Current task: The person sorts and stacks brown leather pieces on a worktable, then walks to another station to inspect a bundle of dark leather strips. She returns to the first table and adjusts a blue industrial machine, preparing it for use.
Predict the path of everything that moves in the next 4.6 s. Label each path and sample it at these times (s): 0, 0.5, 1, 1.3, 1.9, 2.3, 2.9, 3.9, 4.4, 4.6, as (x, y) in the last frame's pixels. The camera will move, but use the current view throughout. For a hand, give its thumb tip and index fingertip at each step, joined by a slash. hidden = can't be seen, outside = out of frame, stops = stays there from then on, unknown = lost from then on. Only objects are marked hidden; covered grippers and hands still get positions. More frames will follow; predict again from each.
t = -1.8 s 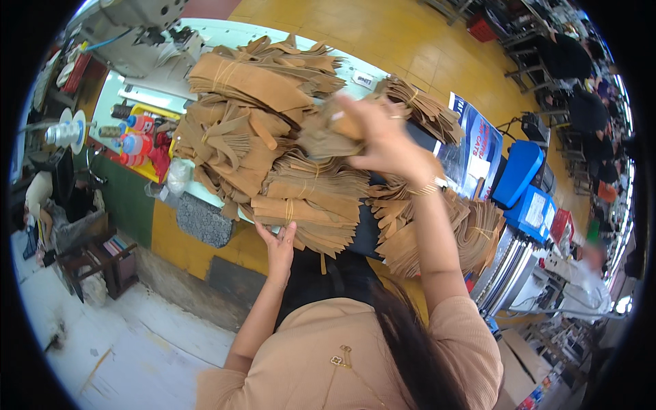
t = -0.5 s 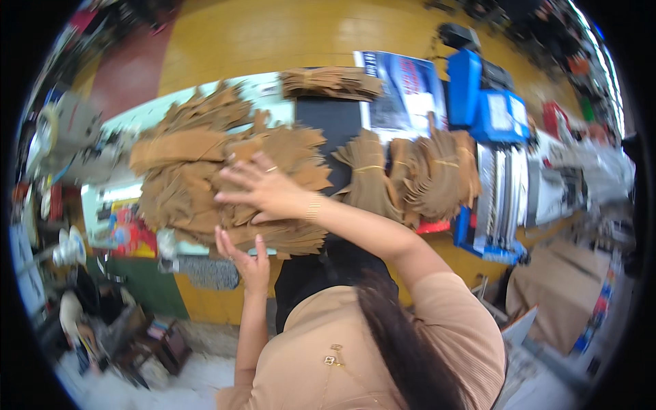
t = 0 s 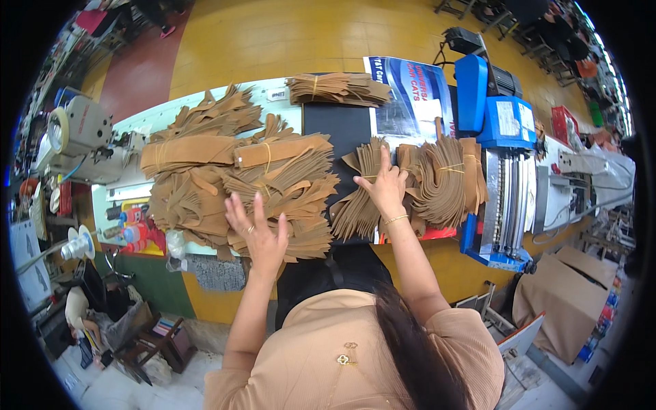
banded brown leather bundle: (364, 188) (344, 132) (277, 115) (274, 123) (274, 123) (274, 123) hidden hidden hidden hidden
large curved brown leather bundle: (443, 180) (443, 180) (443, 180) (445, 177) (476, 209) (461, 147) (266, 124) stops
brown leather bundle with looped straps: (409, 169) (409, 169) (409, 169) (409, 169) (409, 169) (409, 169) (409, 169) (420, 187) (317, 240) (265, 272)
tan leather bundle: (472, 174) (472, 174) (472, 174) (472, 174) (472, 174) (472, 174) (472, 174) (484, 197) (404, 159) (284, 145)
left hand: (281, 214)/(255, 191) (278, 164)/(264, 141) (270, 166)/(256, 144) (339, 170)/(338, 144) (392, 211)/(384, 183) (383, 220)/(373, 190) (355, 210)/(350, 197) (404, 195)/(385, 171) (332, 263)/(305, 238) (273, 303)/(257, 274)
right hand: (361, 179)/(388, 147) (355, 160)/(361, 96) (263, 142)/(253, 109) (422, 157)/(460, 133) (484, 215)/(500, 198) (463, 173)/(479, 105) (325, 137)/(331, 105) (476, 216)/(489, 191) (420, 196)/(417, 132) (276, 178)/(255, 138)

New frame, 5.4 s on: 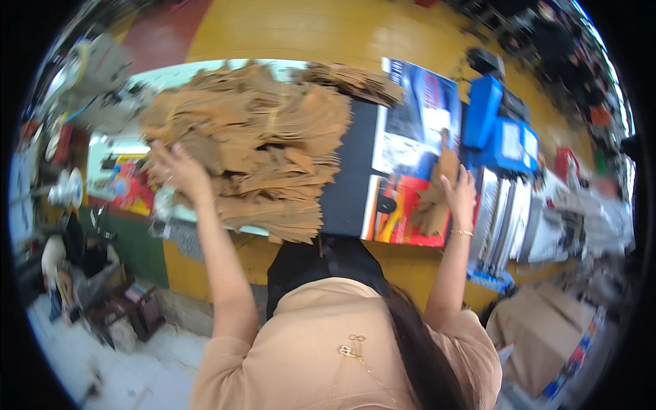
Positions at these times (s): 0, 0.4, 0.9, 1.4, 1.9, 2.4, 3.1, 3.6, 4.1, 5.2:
narrow tan leather bundle: (437, 195) (434, 185) (436, 205) (256, 195) (264, 196) stops
white paper slip: (437, 120) (437, 120) (437, 120) (437, 120) (437, 120) (437, 120) (440, 119) (421, 137) (344, 177) (344, 177)
small brown leather strip: hidden hidden (448, 161) (448, 161) (448, 161) (448, 161) (448, 161) (448, 161) (424, 170) (356, 177)
left hand: (179, 144)/(155, 141) (204, 168)/(165, 165) (217, 221)/(180, 215) (271, 223)/(242, 202) (275, 233)/(255, 214) (325, 286)/(331, 268) (386, 254)/(384, 231) (383, 253)/(378, 229) (390, 250)/(382, 229) (389, 252)/(386, 231)
right hand: (439, 175)/(457, 166) (429, 174)/(456, 176) (443, 206)/(450, 179) (267, 192)/(254, 173) (328, 228)/(333, 215) (400, 184)/(403, 178) (427, 139)/(430, 126) (416, 139)/(412, 129) (387, 174)/(391, 167) (347, 182)/(355, 162)

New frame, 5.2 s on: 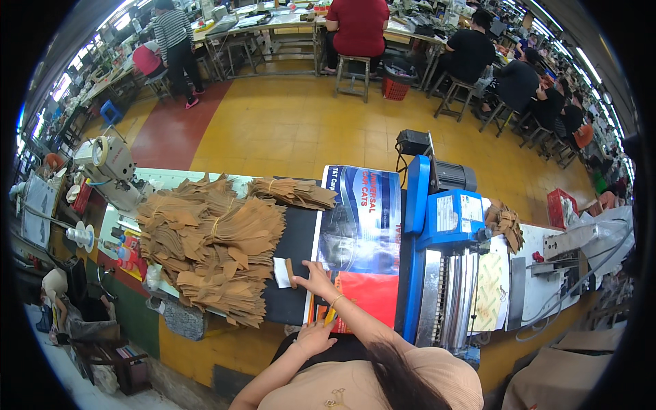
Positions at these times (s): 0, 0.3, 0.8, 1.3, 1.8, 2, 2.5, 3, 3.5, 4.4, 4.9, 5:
left hand: (335, 341)/(333, 321) (327, 359)/(329, 343) (278, 362)/(272, 352) (308, 363)/(310, 356) (341, 396)/(345, 387) (338, 387)/(338, 379) (342, 384)/(345, 374) (344, 381)/(343, 373) (333, 379)/(334, 371) (282, 406)/(283, 404) (214, 397)/(214, 395) (202, 394)/(202, 392)
right hand: (294, 278)/(305, 262) (327, 299)/(332, 289) (309, 376)/(314, 371) (353, 401)/(358, 397) outside outside outside outside/(375, 407) (364, 409)/(366, 407) (368, 360)/(369, 352) (233, 365)/(236, 360) (206, 361)/(209, 355)

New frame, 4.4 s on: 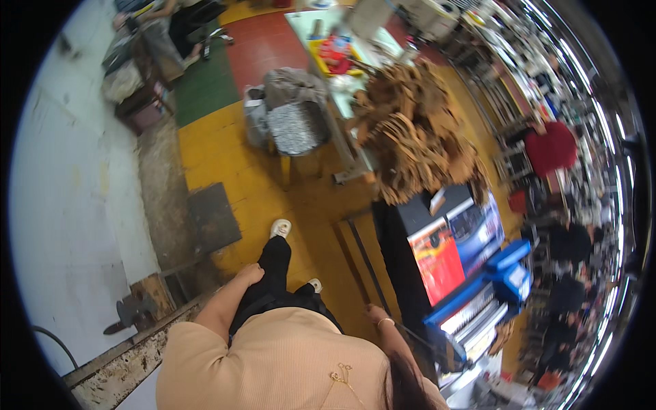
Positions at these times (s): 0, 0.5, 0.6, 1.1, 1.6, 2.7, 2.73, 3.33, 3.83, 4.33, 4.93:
left hand: (261, 270)/(258, 270) (214, 198)/(212, 197) (207, 184)/(205, 183) (183, 122)/(182, 125) (216, 40)/(215, 43) (335, 10)/(332, 11) (339, 9)/(336, 10) (410, 27)/(411, 31) (440, 41)/(439, 43) (481, 67)/(480, 70) (506, 90)/(504, 91)
right hand: (361, 311)/(364, 307) (275, 199)/(279, 198) (258, 170)/(263, 169) (238, 78)/(238, 79) (263, 48)/(267, 51) (358, 9)/(360, 11) (357, 13)/(358, 16) (386, 47)/(384, 50) (466, 66)/(465, 71) (472, 81)/(469, 83) (504, 118)/(502, 120)

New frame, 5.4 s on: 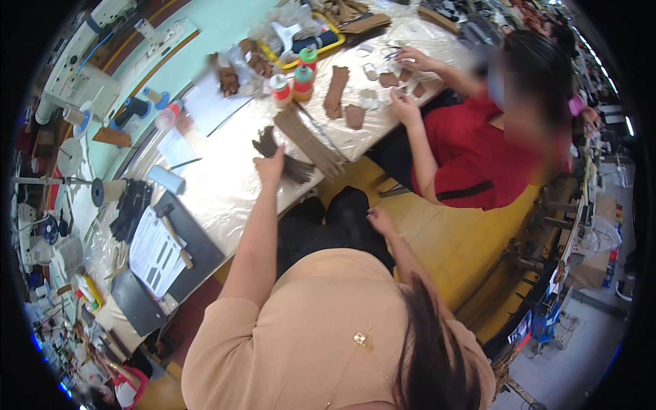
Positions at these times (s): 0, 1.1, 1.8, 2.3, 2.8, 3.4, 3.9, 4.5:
bundle of dark leather strips: (281, 157) (260, 145) (258, 138) (265, 131) (265, 136) (277, 146) (282, 152) (283, 146)
left hand: (285, 147)/(258, 161) (267, 149)/(280, 154) (292, 167)/(290, 151) (305, 187)/(274, 146) (309, 200)/(263, 136) (307, 192)/(264, 143) (300, 192)/(293, 161) (286, 181)/(299, 167)
right hand: (368, 216)/(369, 211) (315, 133)/(311, 136) (292, 144)/(281, 129) (300, 132)/(293, 99) (294, 163)/(290, 103) (321, 143)/(321, 108) (320, 136)/(317, 113) (328, 133)/(321, 119)

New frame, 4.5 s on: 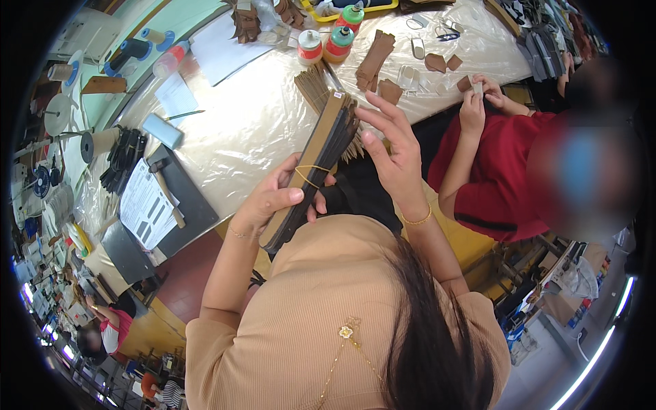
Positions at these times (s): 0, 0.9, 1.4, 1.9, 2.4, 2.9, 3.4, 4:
bundle of dark leather strips: (312, 172) (311, 164) (314, 176) (318, 178) (323, 178) (328, 180) (325, 193) (324, 176)
left hand: (304, 192)/(319, 157) (302, 174)/(317, 156) (309, 201)/(322, 164) (309, 217)/(317, 157) (308, 216)/(316, 152) (308, 210)/(316, 160) (284, 207)/(311, 169) (289, 209)/(291, 162)
right hand: (364, 133)/(359, 112) (366, 128)/(363, 109) (366, 113)/(363, 107) (364, 128)/(360, 133) (369, 138)/(363, 130) (359, 165)/(342, 135) (361, 182)/(343, 165) (366, 138)/(350, 146)

